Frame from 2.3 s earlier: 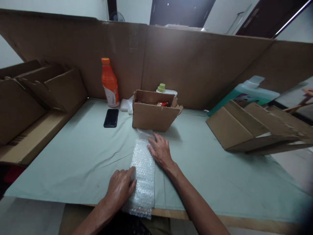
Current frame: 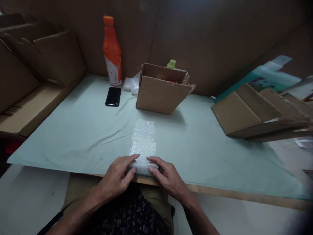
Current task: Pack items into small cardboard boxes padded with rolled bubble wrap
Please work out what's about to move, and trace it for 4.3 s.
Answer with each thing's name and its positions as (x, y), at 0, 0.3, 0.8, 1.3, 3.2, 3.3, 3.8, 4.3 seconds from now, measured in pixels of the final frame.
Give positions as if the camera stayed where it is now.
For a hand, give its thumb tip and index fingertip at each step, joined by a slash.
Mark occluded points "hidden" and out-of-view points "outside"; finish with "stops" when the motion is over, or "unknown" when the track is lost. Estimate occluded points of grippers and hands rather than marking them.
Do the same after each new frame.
clear bubble wrap strip: (144, 149) (144, 147) (142, 148) (143, 150) hidden (197, 106) (174, 132) (174, 128)
small open cardboard box with snack packet: (162, 90) (162, 90) (162, 90) (162, 90) (167, 129) (168, 129) (164, 120) (154, 126)
left hand: (133, 168)/(139, 156) (134, 154)/(137, 144) (135, 149)/(136, 139) (136, 157)/(134, 146) (139, 136)/(153, 136) (140, 136)/(152, 135) (143, 128)/(156, 121) (141, 133)/(133, 121)
right hand: (150, 166)/(144, 160) (147, 167)/(145, 157) (146, 163)/(145, 151) (148, 153)/(145, 151) unknown

